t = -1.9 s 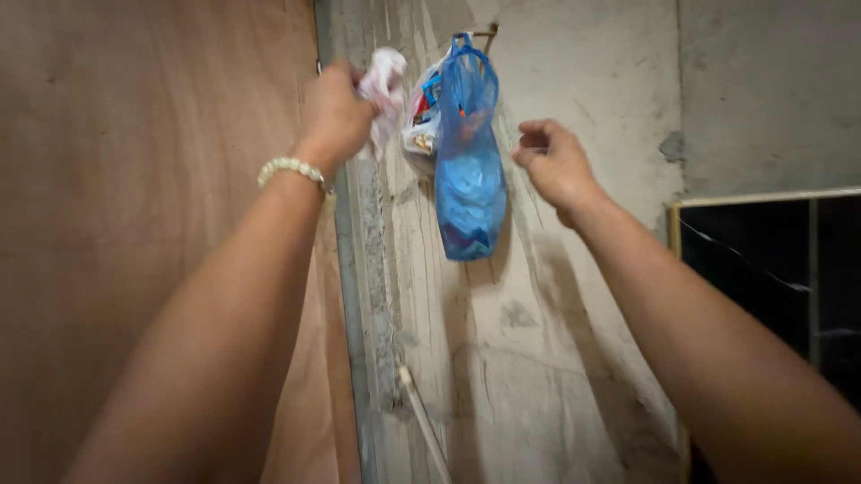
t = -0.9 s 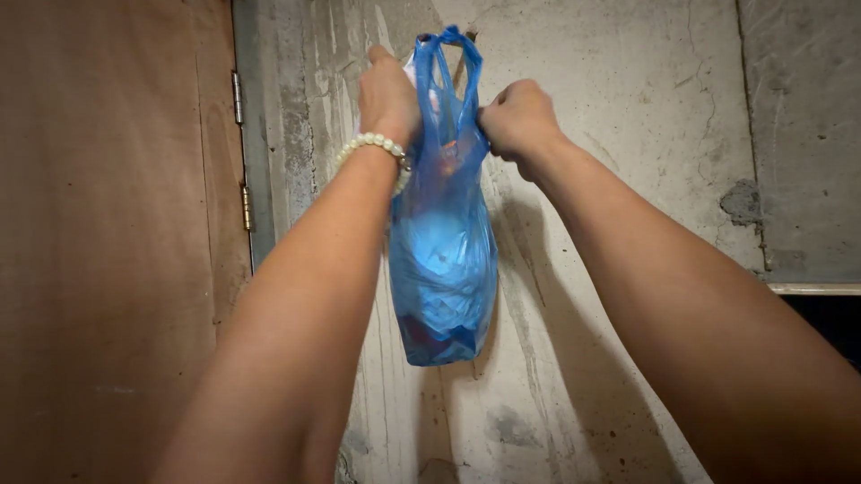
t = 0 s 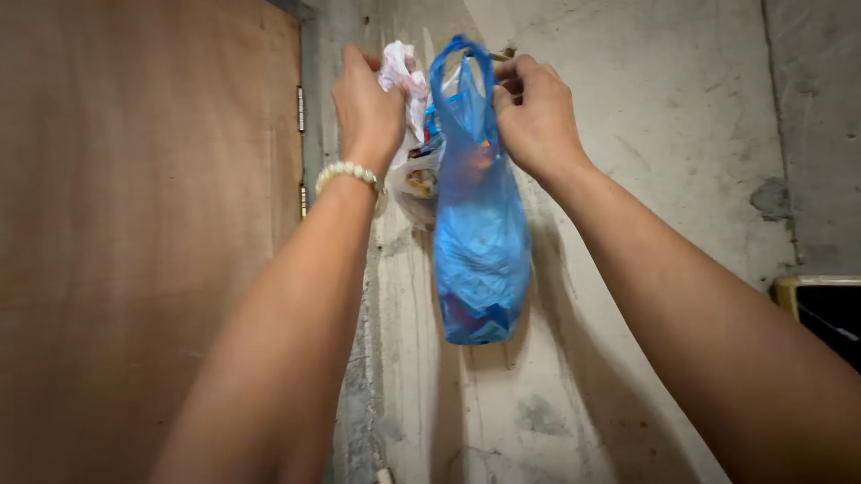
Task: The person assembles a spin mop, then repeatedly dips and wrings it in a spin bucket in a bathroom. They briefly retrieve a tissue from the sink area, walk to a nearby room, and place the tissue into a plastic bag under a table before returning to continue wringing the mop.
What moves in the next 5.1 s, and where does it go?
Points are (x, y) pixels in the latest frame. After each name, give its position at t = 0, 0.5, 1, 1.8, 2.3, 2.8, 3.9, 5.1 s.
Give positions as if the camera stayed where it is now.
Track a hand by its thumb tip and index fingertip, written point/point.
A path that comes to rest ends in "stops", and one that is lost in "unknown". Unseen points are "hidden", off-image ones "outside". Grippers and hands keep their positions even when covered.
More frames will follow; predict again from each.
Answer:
crumpled white and pink tissue: (404, 81) (424, 122) (477, 241) outside outside outside outside outside
blue plastic bag: (480, 212) (478, 87) hidden hidden hidden hidden hidden hidden
left hand: (402, 81)/(374, 61) (420, 126)/(392, 104) (471, 252)/(457, 236) outside/(610, 471) outside outside outside outside
right hand: (498, 88)/(496, 74) (461, 117)/(502, 66) (481, 239)/(508, 212) outside outside outside outside outside

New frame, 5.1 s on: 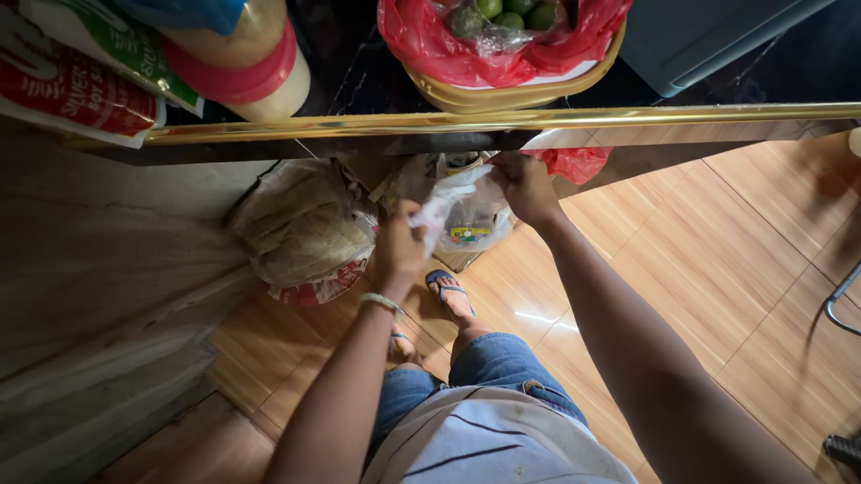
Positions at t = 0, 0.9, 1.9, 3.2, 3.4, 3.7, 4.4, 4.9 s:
crumpled white and pink tissue: (429, 222) (452, 216) (421, 214) (452, 190) hidden hidden hidden hidden
left hand: (425, 227)/(418, 212) (451, 221)/(446, 201) (420, 212)/(408, 198) (444, 194)/(449, 182) (443, 194)/(443, 186) (452, 208)/(455, 190) (461, 206)/(461, 202) (463, 237)/(466, 220)
right hand: (492, 174)/(492, 165) (490, 188)/(502, 176) (521, 176)/(509, 162) (480, 228)/(475, 209) (468, 243)/(458, 224) (469, 256)/(458, 238) (490, 225)/(490, 227) (486, 215)/(485, 220)

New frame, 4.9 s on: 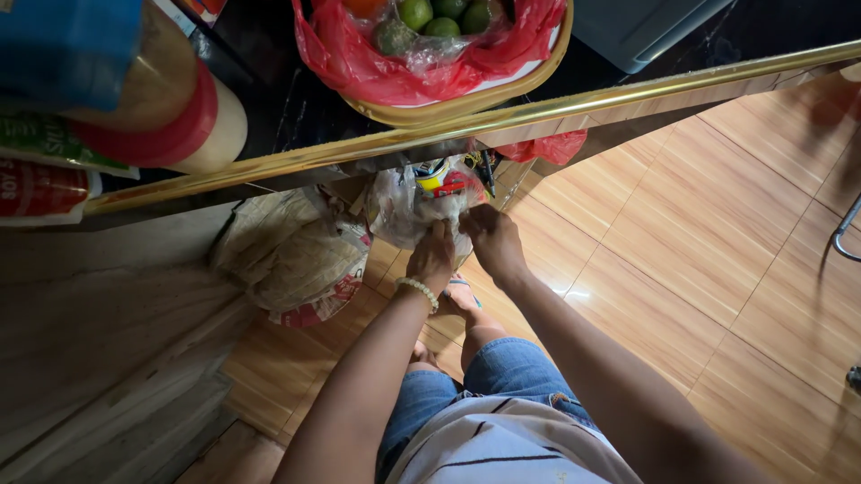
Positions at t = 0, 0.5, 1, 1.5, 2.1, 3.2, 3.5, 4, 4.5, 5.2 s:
translucent white plastic bag: (439, 210) (425, 218) (445, 208) (485, 210) hidden hidden hidden hidden hidden hidden
left hand: (448, 241)/(449, 223) (427, 239)/(435, 233) (451, 245)/(450, 248) (667, 180)/(676, 170) outside outside outside outside outside outside
right hand: (466, 218)/(467, 223) (443, 205)/(446, 205) (458, 213)/(459, 206) (684, 157)/(672, 154) outside outside outside outside outside outside

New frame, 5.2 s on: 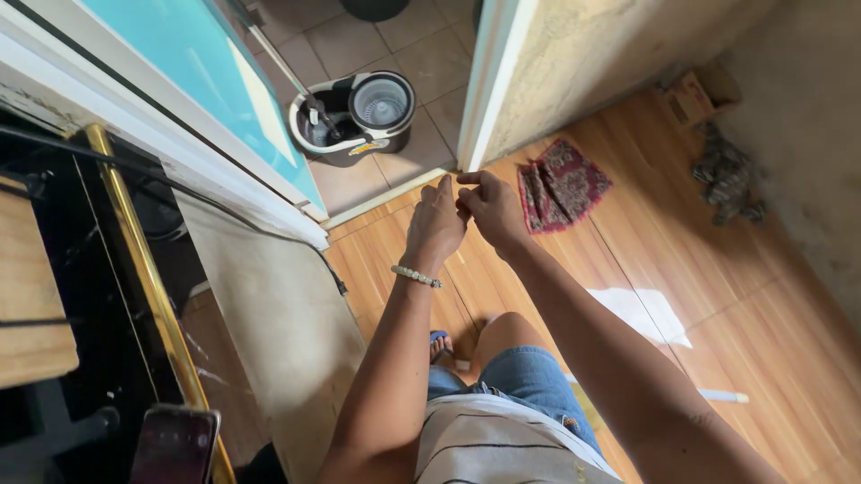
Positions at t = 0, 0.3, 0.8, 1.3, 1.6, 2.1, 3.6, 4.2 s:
spin mop with black and white grip: (273, 56) (273, 56) (273, 56) (224, 22) (250, 8) outside outside outside
left hand: (467, 211)/(446, 178) (431, 150)/(410, 122) (318, 30)/(293, 24) outside outside outside outside outside
right hand: (464, 195)/(462, 183) (441, 126)/(434, 121) outside outside outside outside outside outside

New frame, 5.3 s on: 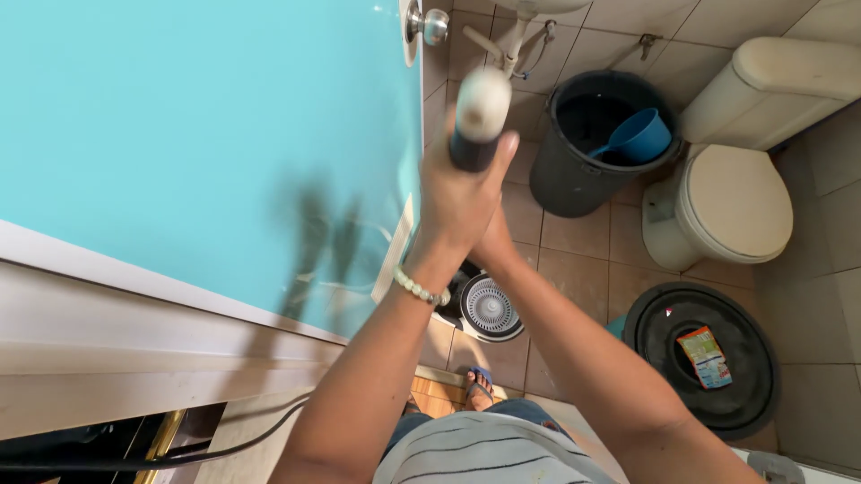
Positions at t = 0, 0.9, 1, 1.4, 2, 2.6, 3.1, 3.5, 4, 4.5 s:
spin mop with black and white grip: (468, 175) (462, 219) (460, 237) (464, 238) (477, 171) (494, 253) (501, 203) (478, 143) (481, 198) (470, 254)
left hand: (514, 143)/(487, 120) (485, 187)/(469, 175) (486, 207)/(471, 198) (499, 216)/(484, 204) (515, 123)/(490, 121) (525, 236)/(513, 221) (548, 177)/(532, 164) (537, 75)/(503, 74) (511, 160)/(491, 150) (504, 232)/(487, 221)
right hand: (444, 217)/(451, 195) (445, 233)/(450, 218) (448, 243)/(454, 229) (460, 236)/(450, 230) (447, 197)/(451, 177) (466, 253)/(473, 241) (461, 241)/(472, 236) (452, 194)/(459, 180) (459, 223)/(461, 211) (455, 252)/(459, 236)

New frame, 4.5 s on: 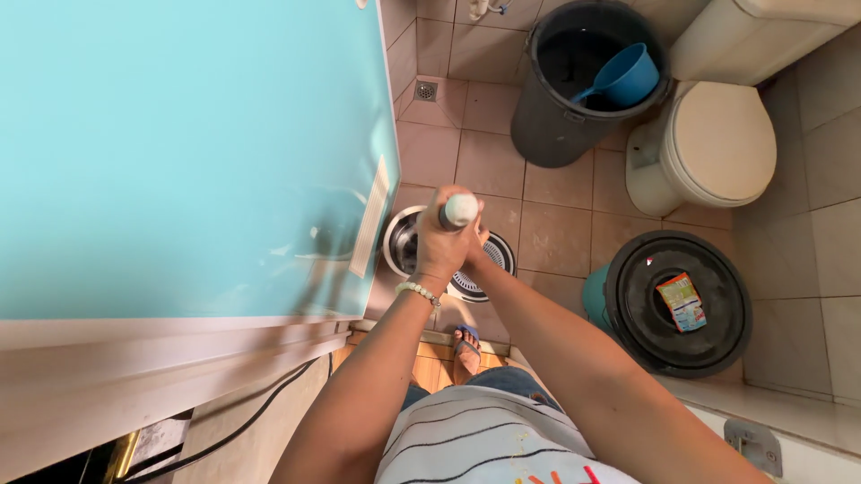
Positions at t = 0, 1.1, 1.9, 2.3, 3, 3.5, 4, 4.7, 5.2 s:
spin mop with black and white grip: (449, 226) (433, 197) (429, 120) (427, 131) (426, 223) (458, 186) (450, 141) (452, 236) (448, 109)
left hand: (483, 206)/(464, 195) (461, 160)/(434, 150) (490, 69)/(443, 55) (471, 67)/(432, 61) (452, 190)/(430, 188) (502, 158)/(473, 143) (486, 94)/(455, 95) (487, 218)/(468, 211) (523, 68)/(478, 50)
right hand: (434, 221)/(438, 204) (412, 209)/(414, 191) (402, 185)/(415, 144) (391, 172)/(391, 155) (418, 232)/(430, 210) (419, 210)/(418, 189) (415, 173)/(417, 149) (424, 243)/(427, 231) (398, 181)/(408, 145)

